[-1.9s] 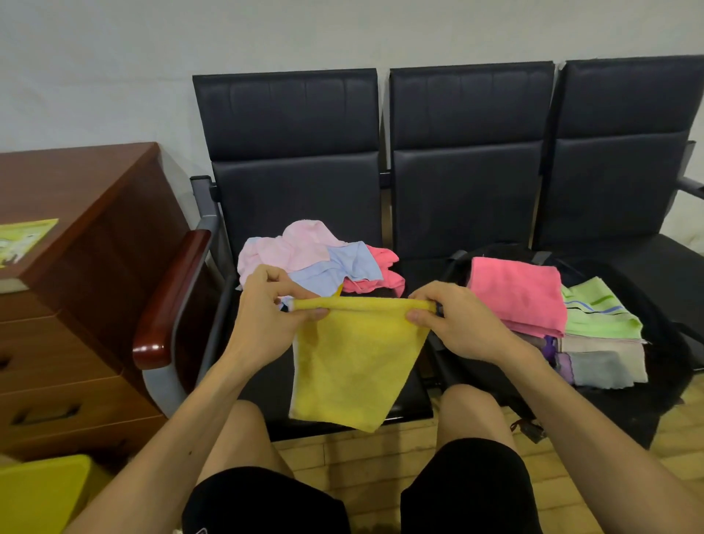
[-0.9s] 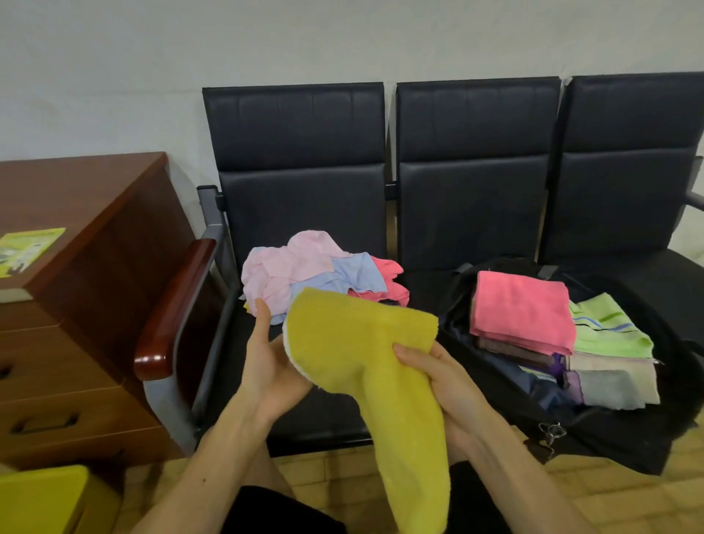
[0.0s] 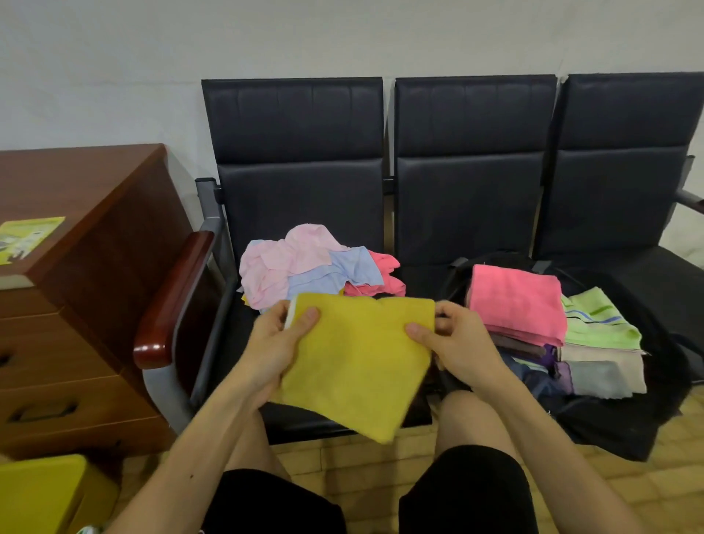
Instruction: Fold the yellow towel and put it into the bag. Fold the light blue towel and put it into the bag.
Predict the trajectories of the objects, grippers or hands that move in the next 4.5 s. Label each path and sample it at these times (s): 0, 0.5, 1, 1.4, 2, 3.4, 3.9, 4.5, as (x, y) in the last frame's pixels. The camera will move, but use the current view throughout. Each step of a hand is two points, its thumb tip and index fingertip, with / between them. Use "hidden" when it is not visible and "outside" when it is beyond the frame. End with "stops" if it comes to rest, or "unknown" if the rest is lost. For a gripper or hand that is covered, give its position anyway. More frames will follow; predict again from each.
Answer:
yellow towel: (357, 358) (344, 324) (363, 327) (375, 332) (479, 337) (594, 321) (595, 311) (595, 311)
light blue striped towel: (339, 272) (339, 272) (339, 272) (339, 272) (339, 272) (339, 272) (339, 272) (323, 275)
left hand: (320, 310)/(318, 307) (304, 289)/(293, 248) (312, 302)/(304, 270) (328, 301)/(327, 285) (448, 287)/(468, 307) (562, 286)/(557, 279) (362, 300)/(361, 304) (321, 298)/(321, 304)
right hand: (407, 329)/(414, 318) (390, 300)/(395, 247) (409, 299)/(411, 269) (430, 306)/(435, 295) (552, 336)/(540, 313) (629, 296)/(661, 301) (387, 301)/(388, 288) (334, 304)/(333, 288)

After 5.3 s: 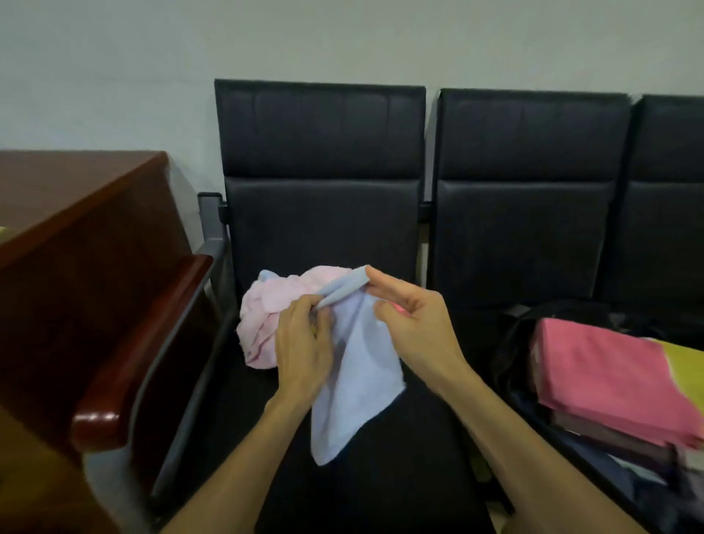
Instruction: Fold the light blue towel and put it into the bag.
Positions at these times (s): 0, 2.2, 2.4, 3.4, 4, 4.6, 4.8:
light blue striped towel: (354, 363) outside outside outside (458, 510) outside outside
left hand: (314, 313)/(296, 307) outside outside (293, 474)/(304, 486) (245, 355)/(275, 360) (279, 413)/(294, 448) (367, 454)/(371, 521)
right hand: (380, 305)/(366, 271) (532, 470)/(565, 502) outside/(497, 474) (610, 390)/(593, 368) (622, 366)/(625, 404) (548, 458)/(529, 478) (474, 492)/outside

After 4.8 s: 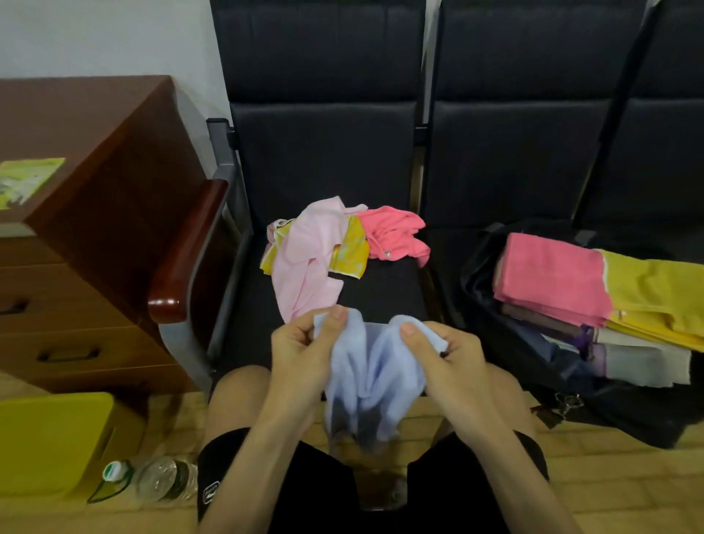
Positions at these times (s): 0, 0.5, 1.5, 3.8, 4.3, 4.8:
light blue striped towel: (374, 369) (374, 389) (372, 350) hidden (397, 340) (377, 364)
left hand: (342, 304)/(344, 339) (378, 335)/(384, 340) (373, 290)/(386, 290) unknown
right hand: (401, 321)/(401, 352) (384, 337)/(382, 371) (415, 356)/(438, 361) unknown

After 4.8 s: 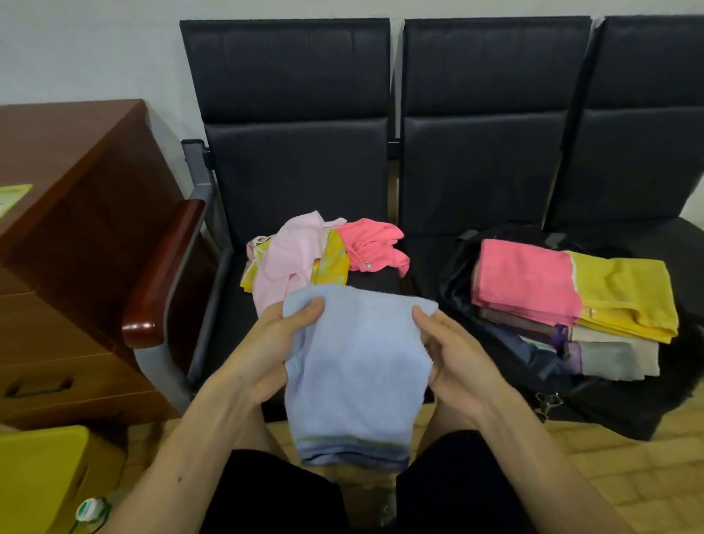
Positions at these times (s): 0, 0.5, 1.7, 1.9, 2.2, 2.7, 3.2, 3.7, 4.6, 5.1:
light blue striped towel: (355, 374) (354, 326) (351, 343) (352, 351) (353, 329) (367, 368) (384, 367) (364, 353) (359, 301) (363, 300)
left hand: (322, 299)/(337, 304) (300, 266)/(314, 268) (309, 296)/(302, 285) (309, 296)/(303, 287) (307, 259)/(309, 264) (285, 240)/(287, 250) (302, 304)/(362, 321) (319, 316)/(300, 280) (310, 296)/(311, 252) (317, 287)/(319, 281)
right hand: (410, 311)/(392, 312) (400, 277)/(422, 245) (409, 279)/(417, 282) (412, 289)/(426, 289) (435, 287)/(424, 287) (403, 376)/(354, 333) (402, 319)/(376, 299) (397, 324)/(415, 288) (398, 283)/(394, 245) (417, 274)/(443, 295)

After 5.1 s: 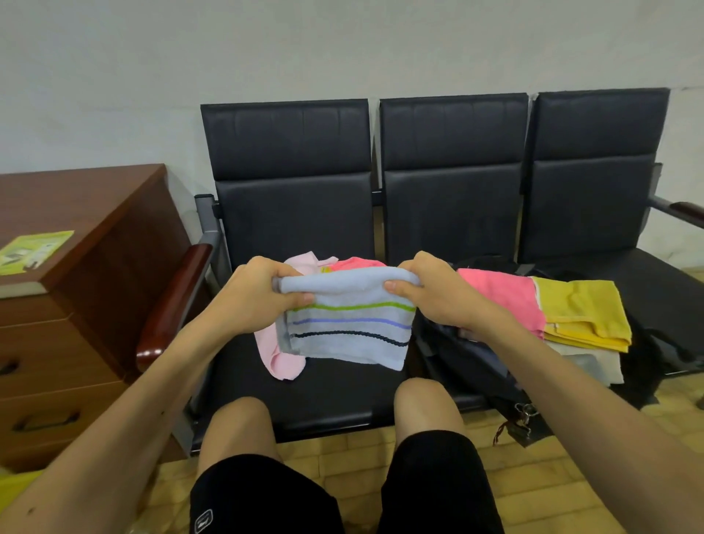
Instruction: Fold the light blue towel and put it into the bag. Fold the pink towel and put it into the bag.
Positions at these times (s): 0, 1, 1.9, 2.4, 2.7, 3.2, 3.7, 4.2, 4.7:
light blue striped towel: (349, 314) (439, 332) (498, 314) (502, 309) (496, 306) stops
pale pink towel: (279, 352) (279, 352) (279, 352) (279, 352) (279, 352) (275, 284) (274, 291) (324, 346) (369, 265)
left hand: (309, 295)/(311, 291) (415, 267)/(435, 284) (483, 298)/(483, 280) (415, 292)/(414, 285) (307, 341)/(304, 341) (292, 365)/(286, 365) (311, 355)/(312, 356) (323, 260)/(332, 260) outside
right hand: (387, 282)/(406, 295) (472, 299)/(457, 289) (529, 291)/(525, 284) (487, 283)/(496, 273) (331, 339)/(327, 330) (301, 372)/(295, 374) (315, 360)/(317, 364) (320, 306)/(338, 287) (421, 111)/(412, 111)

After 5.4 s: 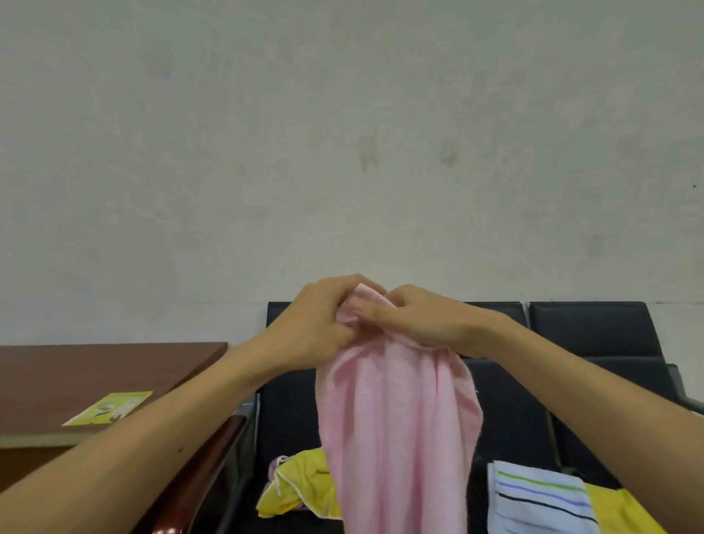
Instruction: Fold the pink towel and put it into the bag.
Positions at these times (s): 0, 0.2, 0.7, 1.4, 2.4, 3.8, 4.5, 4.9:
pale pink towel: (398, 418) (379, 429) (344, 464) outside outside outside (359, 530) outside
left hand: (371, 324)/(391, 300) (353, 291)/(366, 299) (282, 336)/(297, 346) (263, 423)/(275, 429) (309, 487)/(316, 503) (341, 449)/(355, 459) (311, 425)/(327, 432) (312, 488)/(350, 516)
right hand: (348, 309)/(354, 339) (345, 358)/(356, 318) (439, 391)/(430, 390) (431, 421)/(435, 434) (405, 494)/(408, 530) (365, 511)/(378, 494) (386, 427)/(386, 471) (377, 468)/(372, 493)

